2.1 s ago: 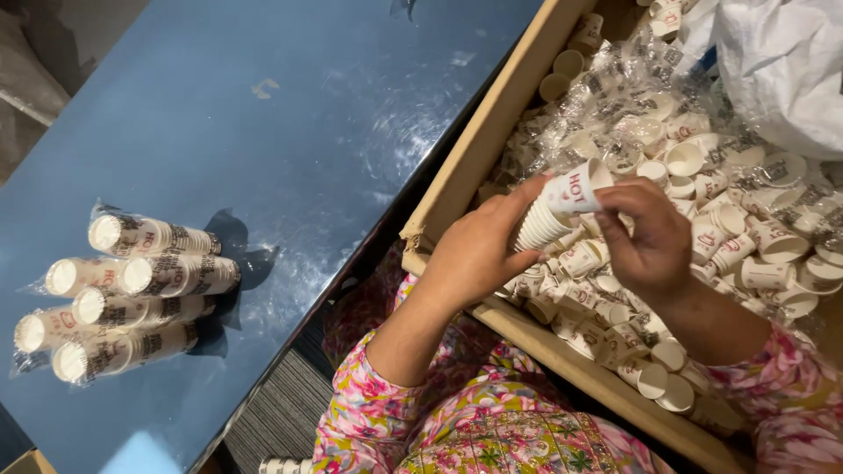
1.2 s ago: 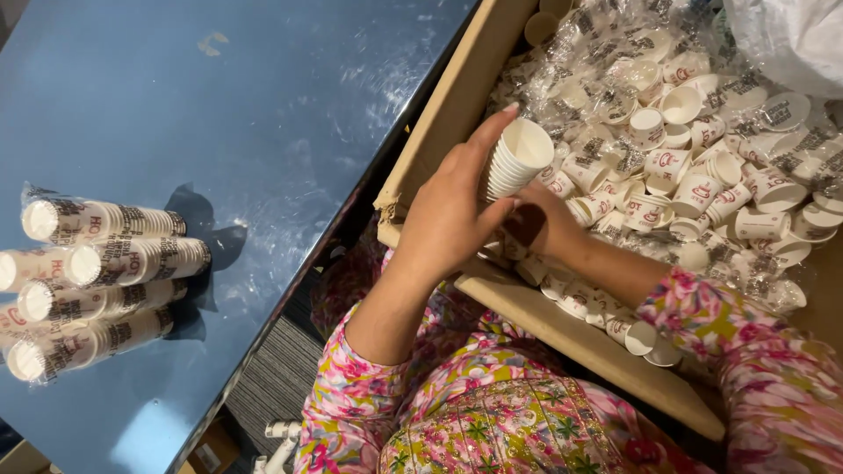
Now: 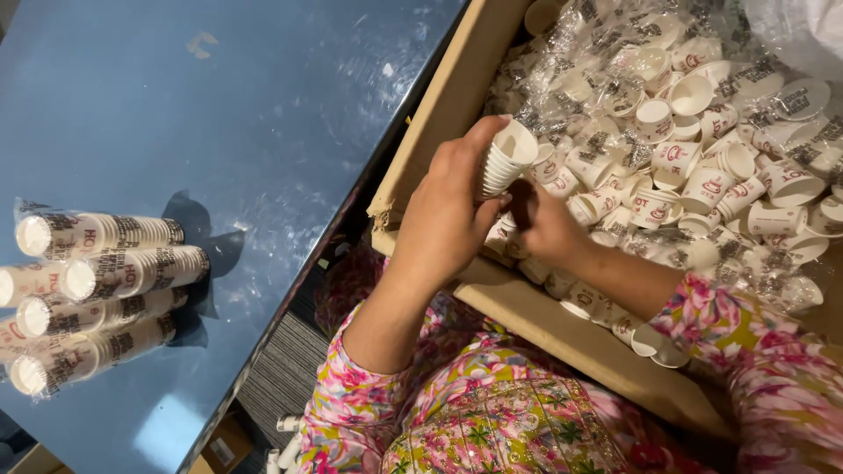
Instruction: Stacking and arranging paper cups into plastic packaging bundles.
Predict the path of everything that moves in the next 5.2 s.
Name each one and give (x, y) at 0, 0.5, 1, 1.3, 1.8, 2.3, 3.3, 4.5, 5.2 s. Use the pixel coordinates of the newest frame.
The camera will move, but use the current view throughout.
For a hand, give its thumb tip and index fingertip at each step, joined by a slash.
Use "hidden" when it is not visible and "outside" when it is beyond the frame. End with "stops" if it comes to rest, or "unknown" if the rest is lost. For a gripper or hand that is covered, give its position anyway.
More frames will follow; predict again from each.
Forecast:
stack of nested paper cups: (504, 162) (502, 168) (513, 171) (510, 166) (505, 168) (507, 168) (508, 174) (505, 168) (526, 173)
left hand: (503, 205)/(501, 121) (492, 213)/(502, 120) (501, 214)/(513, 127) (505, 212)/(507, 118) (505, 215)/(501, 119) (504, 211)/(494, 107) (515, 221)/(489, 111) (500, 212)/(499, 121) (525, 235)/(494, 122)
right hand: (514, 221)/(506, 213) (597, 140)/(601, 129) (545, 156)/(549, 133) (475, 234)/(466, 228) (488, 220)/(477, 206) (489, 239)/(482, 237) (554, 165)/(562, 156) (532, 183)/(520, 166) (530, 196)/(547, 142)

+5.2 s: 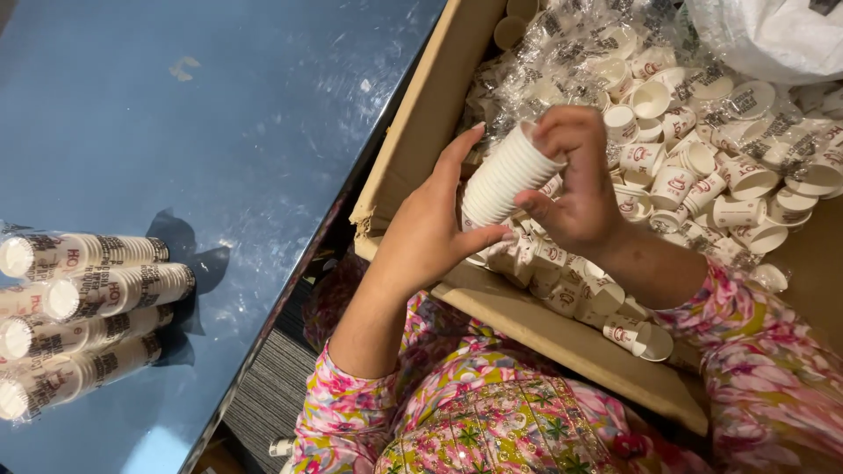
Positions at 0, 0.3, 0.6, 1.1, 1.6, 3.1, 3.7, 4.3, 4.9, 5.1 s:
left hand: (509, 238)/(475, 130) (506, 234)/(462, 130) (490, 226)/(476, 162) (484, 226)/(478, 161) (481, 225)/(473, 165) (489, 221)/(482, 158) stops
right hand: (510, 200)/(525, 148) (548, 190)/(549, 105) (547, 193)/(562, 109) (548, 194)/(567, 117) (536, 201)/(561, 125) (530, 204)/(560, 133) (506, 224)/(548, 131) (515, 219)/(549, 129) (524, 215)/(549, 131) (525, 214)/(551, 130)

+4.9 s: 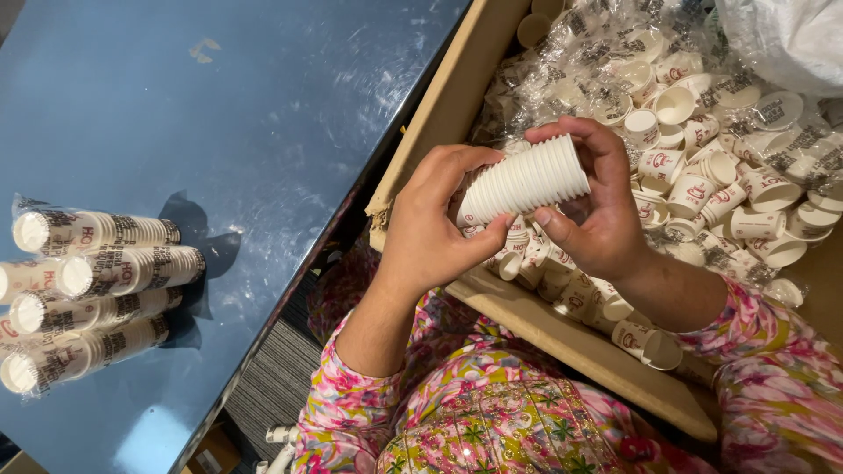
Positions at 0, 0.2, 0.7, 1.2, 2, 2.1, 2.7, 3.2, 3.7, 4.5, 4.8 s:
stack of nested paper cups: (524, 182) (525, 182) (524, 183) (524, 186) (523, 185) (524, 183) (507, 169) (501, 168) (505, 166) (497, 158) (501, 159)
left hand: (504, 220)/(494, 156) (505, 219)/(495, 156) (504, 219)/(493, 158) (504, 222)/(494, 159) (504, 222)/(494, 161) (507, 223)/(498, 151) (515, 217)/(489, 144) (511, 207)/(483, 145) (512, 207)/(483, 144) (504, 196)/(465, 140) (506, 203)/(474, 142)
right hand: (540, 214)/(569, 130) (541, 213)/(571, 129) (544, 212)/(568, 131) (562, 208)/(569, 132) (586, 201)/(567, 125) (588, 193)/(561, 123) (518, 203)/(518, 191) (626, 144)/(639, 115) (529, 172)/(516, 158) (560, 139)/(553, 125) (487, 190)/(474, 178)

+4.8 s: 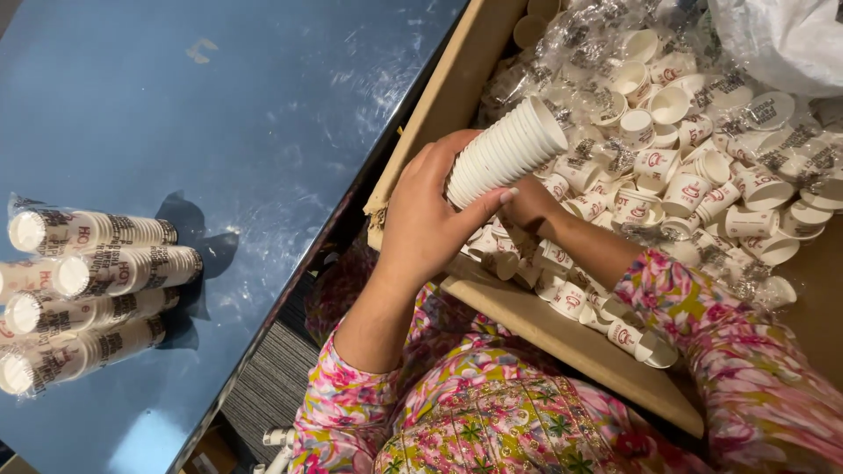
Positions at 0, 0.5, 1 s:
right hand: (488, 187)/(475, 175) (578, 136)/(591, 128) (502, 226)/(507, 224)

